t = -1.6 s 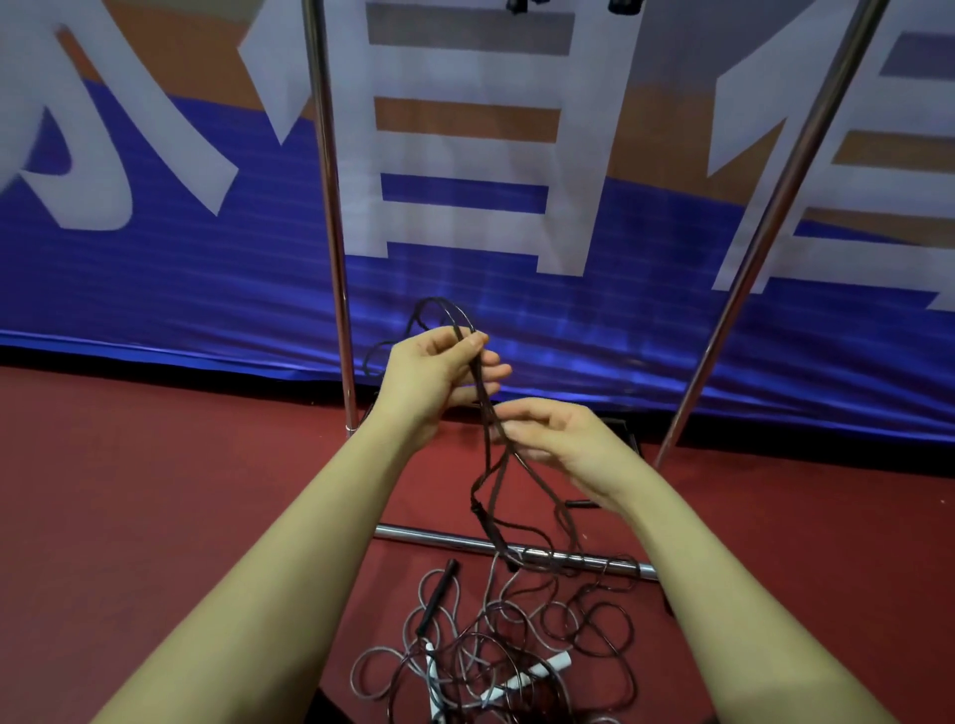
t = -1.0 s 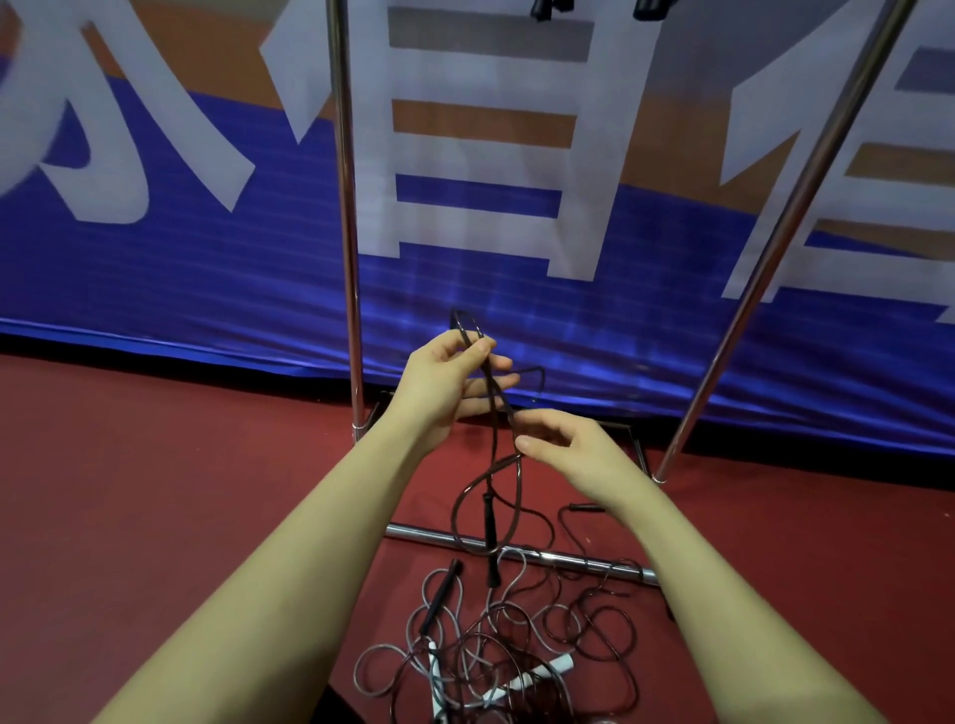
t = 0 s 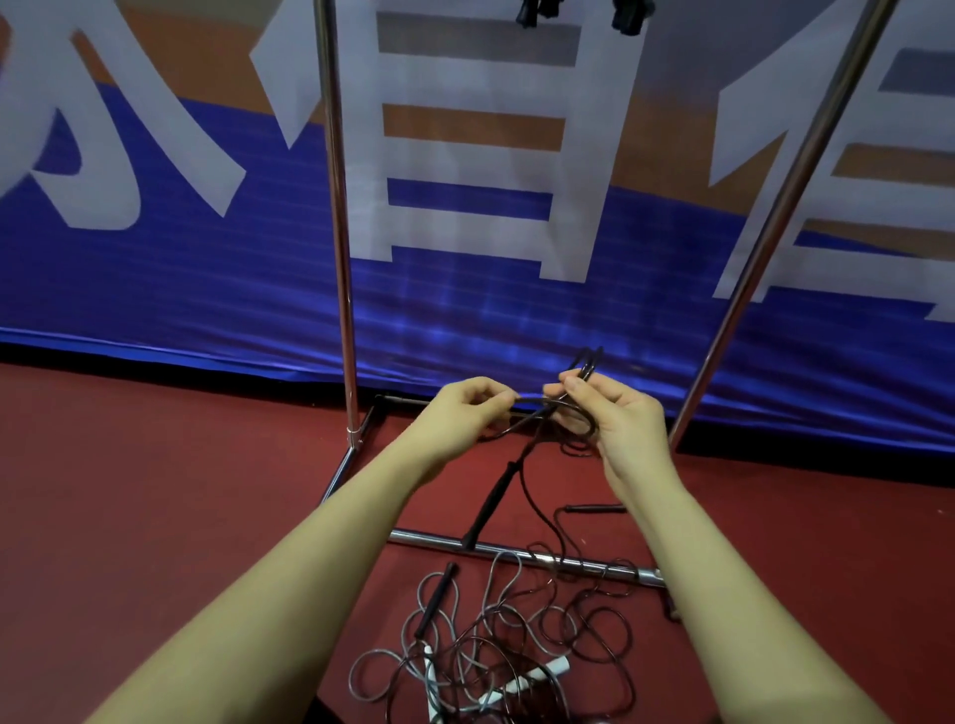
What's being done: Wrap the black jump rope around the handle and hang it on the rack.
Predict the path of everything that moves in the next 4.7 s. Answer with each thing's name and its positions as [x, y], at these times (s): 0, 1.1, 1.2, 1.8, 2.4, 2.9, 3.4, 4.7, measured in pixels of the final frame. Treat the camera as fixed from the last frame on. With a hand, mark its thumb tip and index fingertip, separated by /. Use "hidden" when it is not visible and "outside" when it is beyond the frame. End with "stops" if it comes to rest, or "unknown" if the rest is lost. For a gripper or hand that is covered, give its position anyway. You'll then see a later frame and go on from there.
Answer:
black jump rope with black handles: [522, 455] [543, 450] [539, 454] [550, 459] [544, 471] [514, 458] [464, 422] [487, 454]
left hand: [511, 394]/[520, 403] [513, 428]/[492, 411] [507, 439]/[490, 412] [512, 427]/[505, 448] [551, 433]/[564, 426] [521, 395]/[531, 408] [469, 339]/[479, 346] [489, 326]/[484, 336]
right hand: [566, 378]/[557, 378] [599, 361]/[593, 358] [603, 356]/[597, 354] [639, 354]/[627, 352] [614, 353]/[601, 351] [608, 357]/[588, 354] [487, 408]/[469, 393] [473, 430]/[475, 417]

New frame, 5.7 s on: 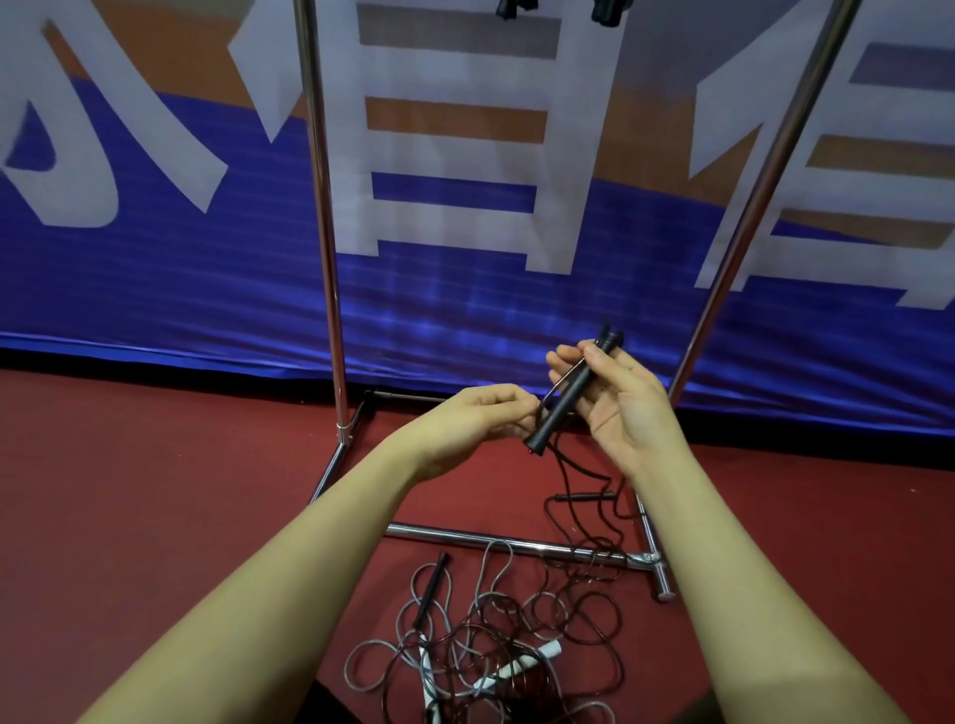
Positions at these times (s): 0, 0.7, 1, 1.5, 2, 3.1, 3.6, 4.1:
black jump rope with black handles: [571, 396] [530, 457] [545, 436] [564, 412] [526, 465] [525, 465] [526, 446] [561, 410]
left hand: [534, 403]/[543, 416] [449, 315]/[469, 320] [468, 355]/[487, 371] [518, 416]/[518, 413] [443, 325]/[449, 324] [467, 337]/[466, 336] [450, 328]/[469, 341] [528, 425]/[535, 424]
right hand: [579, 350]/[576, 345] [508, 425]/[494, 422] [530, 391]/[526, 387] [567, 360]/[561, 357] [503, 427]/[490, 424] [510, 413]/[496, 416] [515, 398]/[507, 397] [577, 358]/[567, 351]

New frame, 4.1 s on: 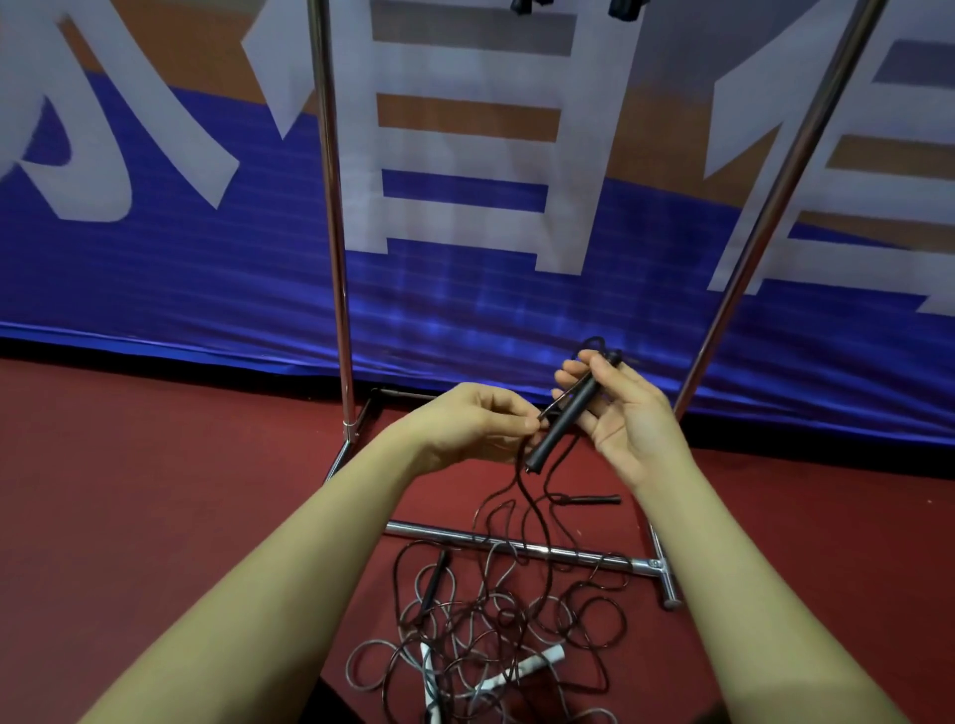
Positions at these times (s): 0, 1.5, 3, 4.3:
left hand: [535, 428]/[543, 427] [526, 420]/[534, 422] [540, 407]/[541, 411] [531, 427]/[538, 428]

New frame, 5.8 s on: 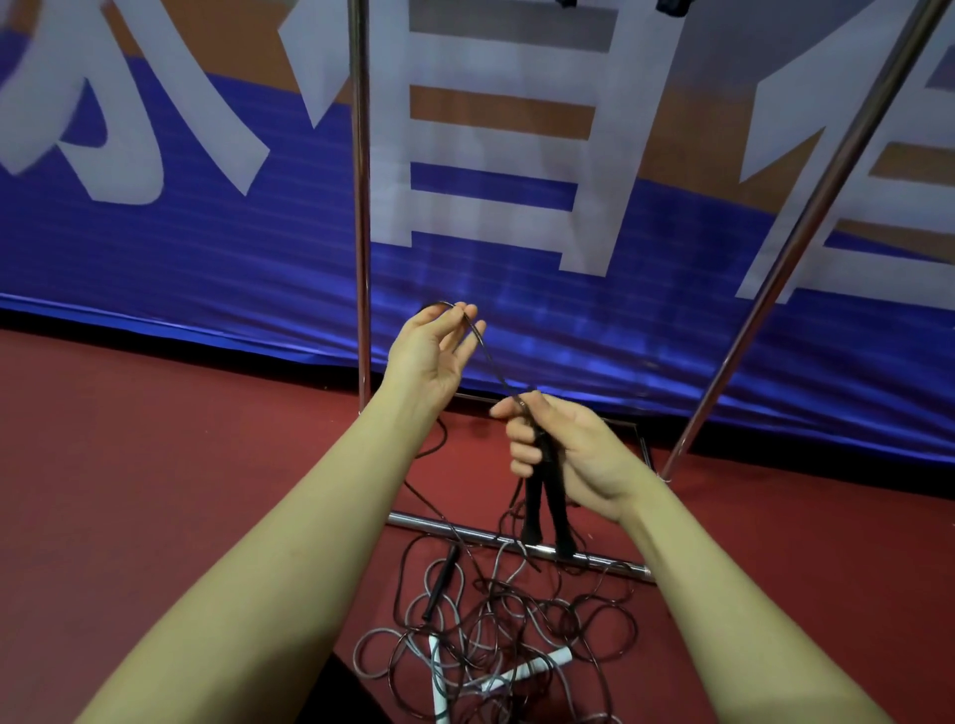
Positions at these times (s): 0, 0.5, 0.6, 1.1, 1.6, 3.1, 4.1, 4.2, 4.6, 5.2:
black jump rope with black handles: [545, 478] [564, 433] [571, 429] [570, 392] [536, 405] [520, 418] [506, 446] [504, 443] [504, 445] [503, 391]
left hand: [463, 311]/[449, 310] [539, 367]/[563, 417] [554, 376]/[580, 430] [553, 355]/[554, 407] [535, 363]/[516, 429] [571, 426]/[555, 428] [565, 382]/[557, 428] [564, 370]/[560, 425] [554, 373]/[547, 418] [542, 307]/[503, 350]
right hand: [516, 390]/[489, 412] [606, 350]/[596, 360] [618, 351]/[610, 359] [616, 352]/[576, 352] [607, 371]/[584, 368] [586, 371]/[580, 368] [570, 388]/[576, 380] [571, 384]/[572, 379] [573, 379]/[570, 373] [554, 380]/[544, 380]

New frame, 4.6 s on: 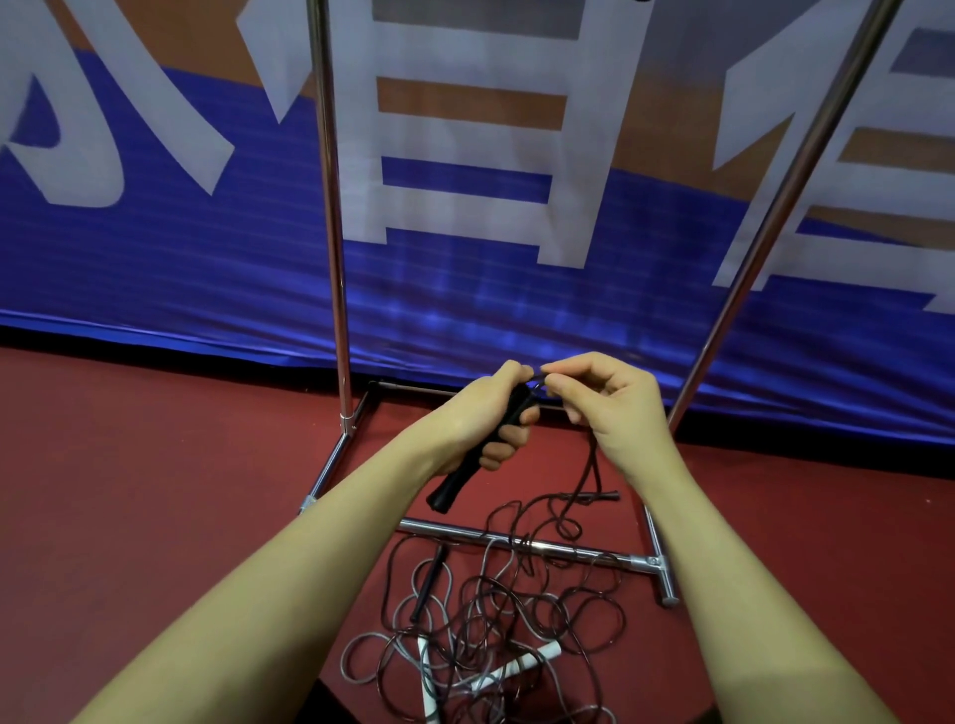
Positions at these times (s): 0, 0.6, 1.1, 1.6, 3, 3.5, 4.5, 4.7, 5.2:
black jump rope with black handles: [480, 445] [476, 391] [467, 374] [478, 383] [493, 369] [493, 377] [530, 410] [525, 408] [476, 402]
left hand: [529, 370]/[523, 416] [514, 302]/[476, 348] [449, 292]/[476, 322] [447, 294]/[452, 340] [454, 313]/[466, 323] [451, 310]/[441, 346] [523, 356]/[482, 410] [510, 352]/[479, 401] [466, 352]/[434, 394]
right hand: [548, 375]/[544, 370] [528, 378]/[518, 377] [497, 394]/[509, 425] [504, 389]/[525, 428] [566, 343]/[550, 395] [547, 349]/[548, 401] [559, 358]/[576, 413] [548, 356]/[563, 413] [502, 423]/[496, 382]

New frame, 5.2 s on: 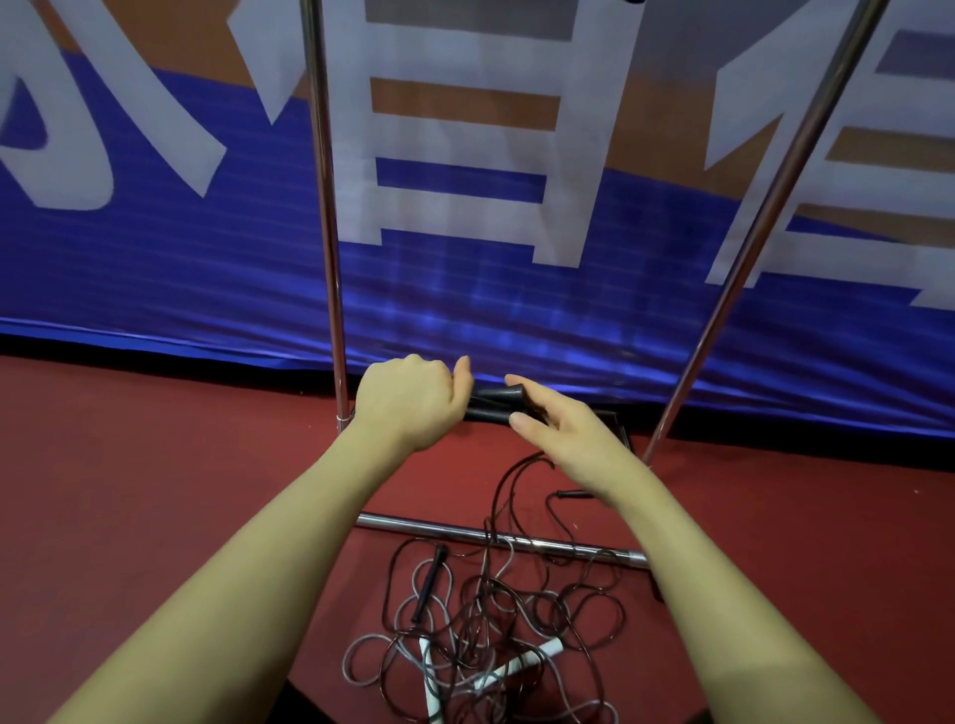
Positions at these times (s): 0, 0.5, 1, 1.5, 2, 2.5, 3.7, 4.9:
black jump rope with black handles: [477, 402] [468, 413] [501, 425] [529, 423] [467, 366] [467, 393] [473, 353] [496, 409]
left hand: [467, 351]/[435, 394] [459, 357]/[421, 402] [504, 372]/[457, 419] [529, 369]/[485, 422] [439, 321]/[428, 374] [450, 348]/[428, 383] [434, 318]/[433, 349] [488, 349]/[445, 394]
right hand: [504, 422]/[497, 381] [512, 409]/[506, 405] [581, 340]/[557, 375] [599, 342]/[570, 383] [527, 380]/[515, 416] [518, 386]/[530, 405] [522, 375]/[497, 392] [544, 352]/[555, 383]

